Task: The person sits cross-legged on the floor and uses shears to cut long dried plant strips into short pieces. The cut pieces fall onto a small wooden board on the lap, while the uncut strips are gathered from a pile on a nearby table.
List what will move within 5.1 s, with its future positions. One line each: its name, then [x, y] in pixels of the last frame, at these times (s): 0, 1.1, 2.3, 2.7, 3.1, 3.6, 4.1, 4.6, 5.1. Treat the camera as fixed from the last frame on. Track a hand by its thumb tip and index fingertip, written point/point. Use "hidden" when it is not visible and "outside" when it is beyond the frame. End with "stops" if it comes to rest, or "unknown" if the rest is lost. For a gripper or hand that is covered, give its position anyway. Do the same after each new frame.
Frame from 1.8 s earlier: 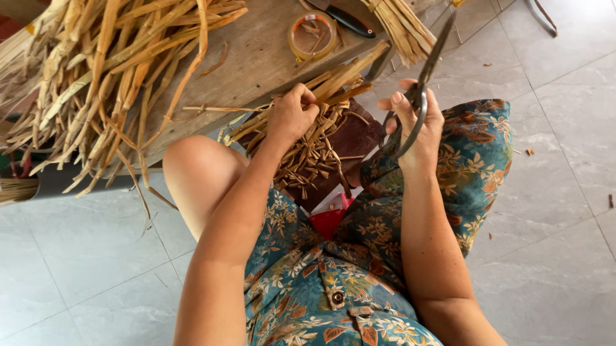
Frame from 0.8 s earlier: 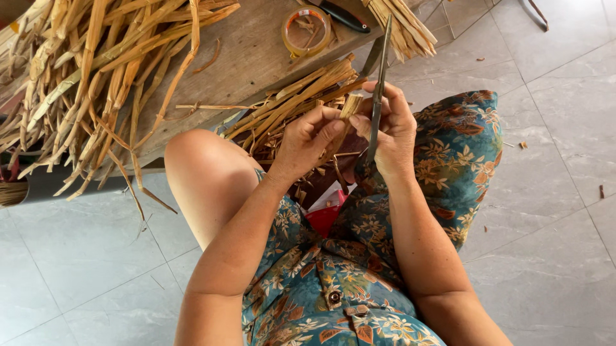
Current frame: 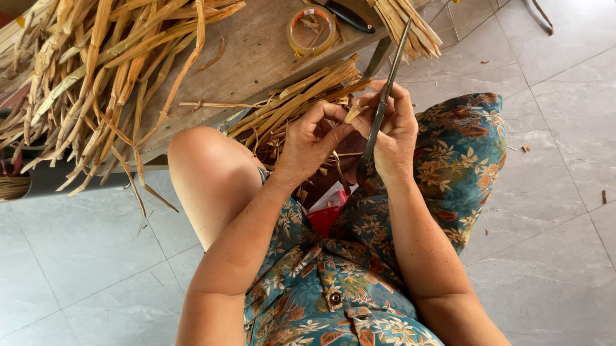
large metal shears: [385, 96] [333, 120] [338, 120] [338, 123] [362, 106] [419, 89] [302, 153] [330, 119] [346, 106]
dried plant strip: [345, 123] [318, 121] [320, 121] [323, 128] [342, 107] [214, 81] [116, 97] [172, 116] [54, 104]
left hand: [351, 126]/[344, 117] [309, 100]/[309, 102] [315, 96]/[314, 98] [319, 108]/[316, 108] [335, 109]/[335, 97] [190, 85]/[208, 73] [80, 119]/[66, 92] [93, 123]/[91, 103] outside
right hand: [351, 118]/[374, 87] [313, 148]/[335, 104] [320, 139]/[332, 119] [320, 138]/[334, 117] [341, 119]/[351, 101] [395, 95]/[398, 84] [299, 158]/[285, 149] [316, 126]/[314, 118] [332, 112]/[330, 112]

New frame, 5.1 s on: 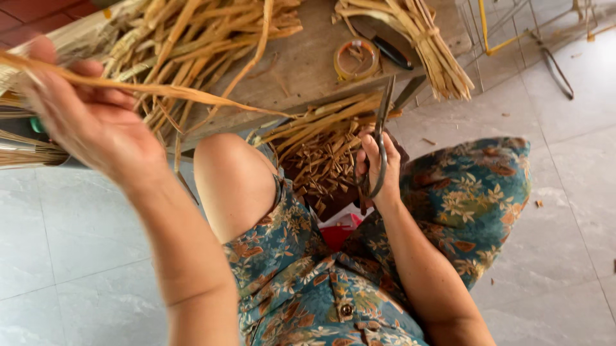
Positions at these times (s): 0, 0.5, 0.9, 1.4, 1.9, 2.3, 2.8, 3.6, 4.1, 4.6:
large metal shears: [379, 133] [391, 128] [434, 134] [427, 134] [448, 134] [439, 136] [411, 141] [367, 146] [368, 148] [378, 141]
dried plant strip: hidden hidden [332, 119] [343, 119] [354, 157] [356, 161] [374, 163] [352, 141] [355, 141] [358, 146]
left hand: [42, 81]/[50, 53] [233, 10]/outside [337, 126]/[334, 121] [340, 125]/[336, 121] [346, 160]/[346, 156] [353, 161]/[354, 154] [378, 162]/[377, 150] [348, 121]/[349, 122] [355, 121]/[352, 128] [359, 127]/[360, 132]
right hand: [366, 136]/[362, 136] [377, 134]/[372, 130] [432, 130]/[415, 128] [425, 131]/[413, 127] [410, 143]/[429, 120] [392, 151]/[419, 125] [378, 150]/[401, 132] [341, 168]/[368, 130] [344, 164]/[367, 140] [355, 154]/[365, 144]

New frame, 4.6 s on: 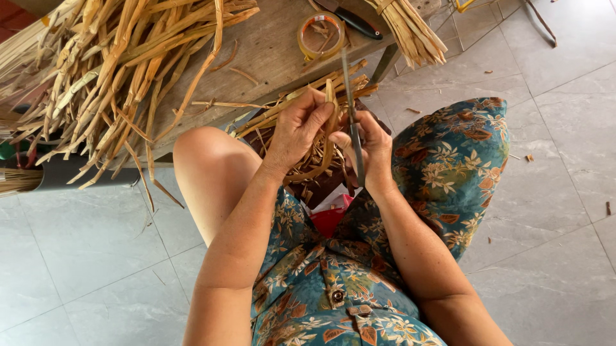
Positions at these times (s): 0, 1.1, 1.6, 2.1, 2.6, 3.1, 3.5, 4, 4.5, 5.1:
large metal shears: [352, 117] [343, 139] [328, 135] [342, 126] [365, 116] [377, 123] [383, 110] [423, 91] [386, 48] [425, 63]
dried plant strip: [331, 125] [148, 82] [180, 86] [107, 59] hidden hidden hidden hidden hidden hidden
dried plant strip: hidden hidden hidden hidden hidden [312, 103] [336, 92] [336, 127] [334, 117] [345, 127]
left hand: [329, 105]/[331, 110] [100, 94]/[97, 66] [144, 86]/[154, 67] [74, 27]/[79, 9] [199, 11]/outside [315, 110]/[309, 99] [325, 107]/[325, 103] [307, 136]/[311, 133] [319, 112]/[322, 97] [252, 131]/[247, 121]
right hand: [329, 134]/[339, 122] [327, 150]/[323, 141] [321, 142]/[312, 141] [331, 130]/[326, 133] [358, 119]/[347, 120] [367, 116]/[361, 116] [363, 107]/[372, 97] [387, 109]/[395, 78] [352, 80]/[373, 41] [389, 72]/[404, 53]

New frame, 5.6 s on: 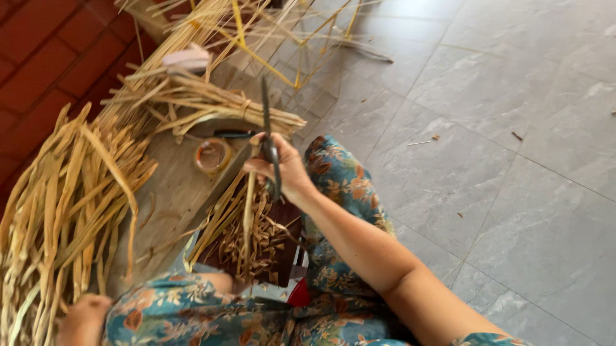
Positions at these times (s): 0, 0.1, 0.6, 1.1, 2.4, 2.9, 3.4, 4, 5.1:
large metal shears: [269, 142] [270, 143] [264, 156] [253, 168] [252, 198] [252, 194] [254, 197] [319, 139] [267, 178]
dried plant strip: [248, 211] [249, 213] [247, 208] [234, 211] [241, 203] [244, 205] [231, 198] [252, 182] [143, 206]
left hand: [104, 290]/[95, 293] [104, 282]/[94, 284] [255, 197]/[245, 186] [227, 193]/[230, 193] [235, 192]/[235, 199] [241, 195]/[240, 198] [224, 193]/[224, 195] [240, 215]/[249, 216] [141, 207]/[148, 194]
right hand: [247, 162]/[251, 145] [247, 162]/[251, 146] [244, 186]/[245, 160] [238, 197]/[240, 164] [241, 218]/[246, 198] [242, 215]/[249, 201] [241, 216]/[244, 203] [294, 151]/[295, 134] [256, 190]/[256, 179]

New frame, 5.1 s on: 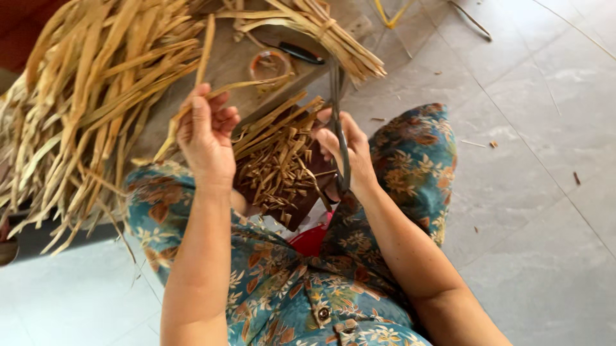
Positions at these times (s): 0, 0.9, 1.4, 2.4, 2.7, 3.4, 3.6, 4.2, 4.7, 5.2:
large metal shears: [337, 123] [314, 131] [353, 114] [333, 124] [351, 114] [367, 109] [374, 106] [346, 119] [318, 132] [304, 144]
dried plant strip: [197, 101] [232, 119] [243, 129] hidden hidden hidden hidden hidden hidden hidden
dried plant strip: hidden hidden hidden hidden [264, 129] [294, 119] [309, 156] [305, 158] [293, 147] [295, 148]
left hand: [196, 100]/[206, 89] [248, 110]/[259, 100] [283, 119]/[295, 115] unknown
right hand: [322, 132]/[322, 118] [304, 145]/[302, 141] [322, 130]/[335, 114] [318, 132]/[322, 118] [334, 123]/[337, 111] [345, 116]/[353, 102] [346, 122]/[357, 102] [319, 137]/[333, 114] [297, 157]/[314, 121] [286, 167]/[304, 131]

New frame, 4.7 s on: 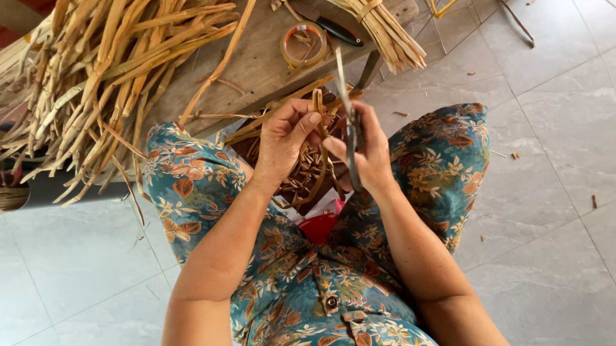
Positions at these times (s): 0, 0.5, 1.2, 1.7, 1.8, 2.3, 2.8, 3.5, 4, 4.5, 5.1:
large metal shears: [349, 117] [334, 128] [335, 129] [467, 100] [480, 102] [418, 98] [361, 113] [386, 98] [409, 93] [400, 96] [397, 98]
dried plant strip: [321, 130] [323, 131] [315, 120] [369, 131] [354, 124] [304, 148] [294, 98] [331, 126] [73, 127] hidden hidden
left hand: [316, 116]/[318, 114] [319, 118]/[313, 113] [316, 124]/[312, 117] [333, 149]/[349, 151] [305, 121]/[325, 118] [209, 81]/[221, 87] [294, 112]/[297, 102] [329, 134]/[327, 111] outside unknown
right hand: [324, 141]/[347, 106] [311, 149]/[335, 115] [315, 146]/[327, 119] [433, 99]/[442, 87] [450, 99]/[458, 86] [390, 105]/[405, 84] [342, 136]/[360, 104] [363, 113]/[367, 90] [388, 102]/[391, 80] [380, 106]/[383, 85] [376, 108]/[381, 90]

